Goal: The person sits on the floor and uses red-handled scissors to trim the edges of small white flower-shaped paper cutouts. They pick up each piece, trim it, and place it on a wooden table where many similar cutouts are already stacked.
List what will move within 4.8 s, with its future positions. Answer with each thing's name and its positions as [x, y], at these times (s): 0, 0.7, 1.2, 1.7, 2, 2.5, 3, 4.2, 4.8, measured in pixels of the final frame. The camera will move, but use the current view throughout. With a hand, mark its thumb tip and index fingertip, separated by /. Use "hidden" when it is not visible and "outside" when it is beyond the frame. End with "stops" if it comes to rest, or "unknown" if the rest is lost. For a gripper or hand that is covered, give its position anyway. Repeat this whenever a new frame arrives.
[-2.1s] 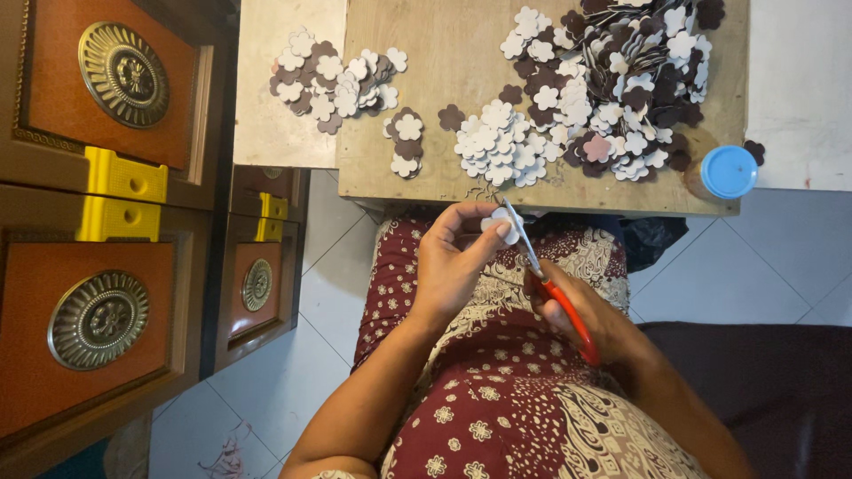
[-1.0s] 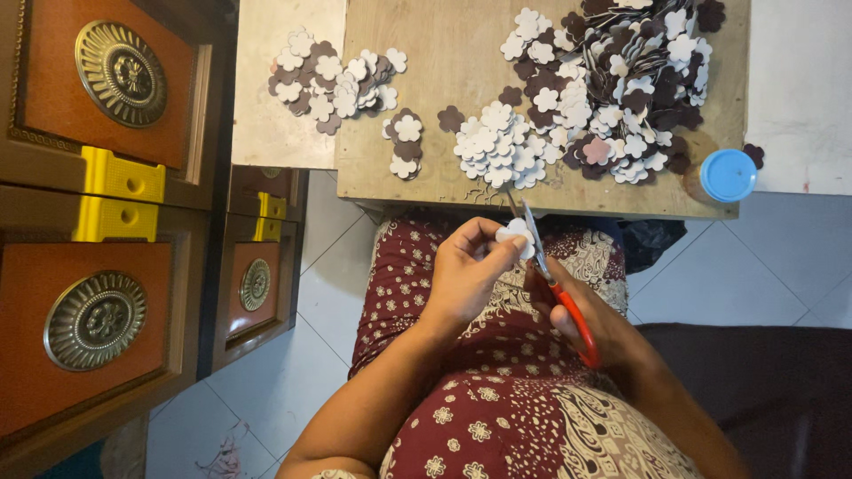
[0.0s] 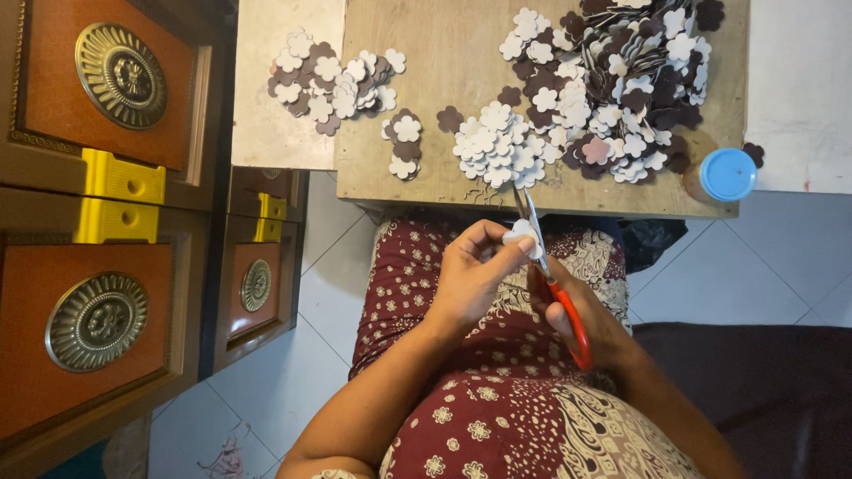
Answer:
white paper flower cutout: [522, 239] [522, 246] [515, 246] [508, 249] [506, 250] [500, 251] [493, 236] [498, 223] [502, 227]
left hand: [523, 244]/[518, 245] [519, 240]/[516, 238] [515, 240]/[513, 232] [512, 241]/[511, 236] [510, 242]/[508, 239] [503, 244]/[500, 240] [492, 223]/[487, 209] [498, 226]/[491, 207] [503, 232]/[496, 217]
right hand: [557, 310]/[524, 277] [546, 309]/[520, 266] [556, 305]/[524, 279] [556, 312]/[523, 278] [560, 311]/[531, 277] [551, 316]/[541, 265] [551, 307]/[537, 304] [548, 308]/[519, 278] [558, 310]/[529, 283]

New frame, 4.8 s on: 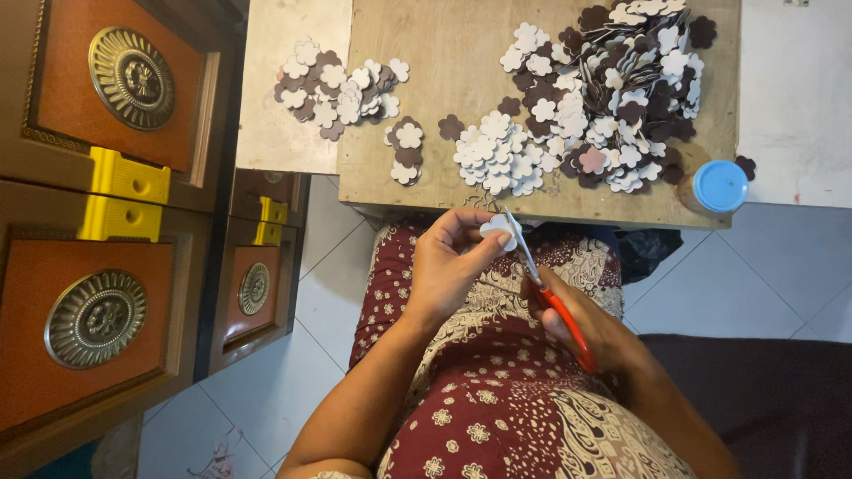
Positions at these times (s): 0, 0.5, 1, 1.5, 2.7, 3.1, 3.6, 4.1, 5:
white paper flower cutout: [501, 233] [500, 231] [501, 228] [503, 227] [522, 239] [516, 234] [517, 244] [518, 245] [502, 245]
left hand: [501, 237]/[495, 223] [501, 235]/[494, 221] [493, 231]/[484, 215] [502, 233]/[494, 208] [517, 242]/[517, 240] [511, 236]/[510, 225] [516, 246]/[514, 236] [517, 247]/[515, 237] [501, 237]/[502, 233]
right hand: [553, 314]/[526, 288] [553, 312]/[528, 298] [553, 314]/[538, 310] [552, 307]/[526, 297] [554, 309]/[522, 274] [552, 313]/[520, 272] [550, 315]/[524, 271] [554, 312]/[523, 277] [549, 313]/[532, 298]

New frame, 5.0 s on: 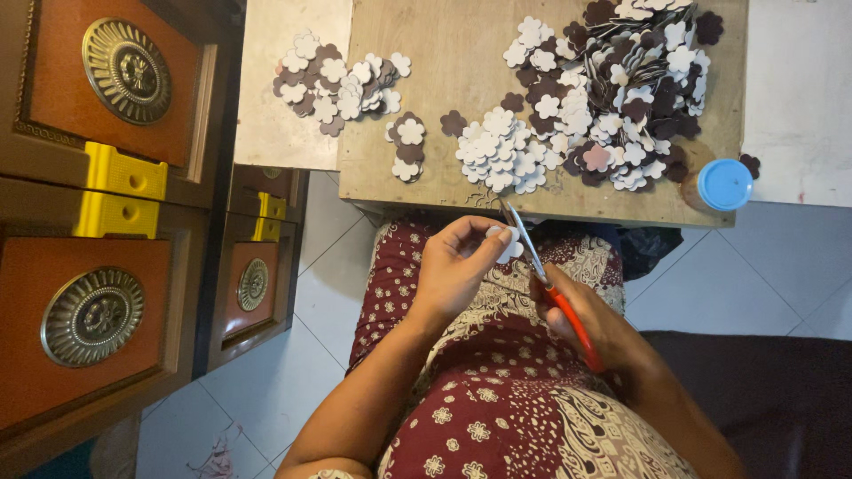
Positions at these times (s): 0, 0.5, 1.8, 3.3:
left hand: [504, 235]/[504, 231] [510, 238]/[510, 234] [500, 230]/[502, 211] [494, 242]/[487, 218]
right hand: [552, 312]/[534, 297] [557, 313]/[522, 284] [544, 303]/[520, 284] [534, 312]/[524, 277]

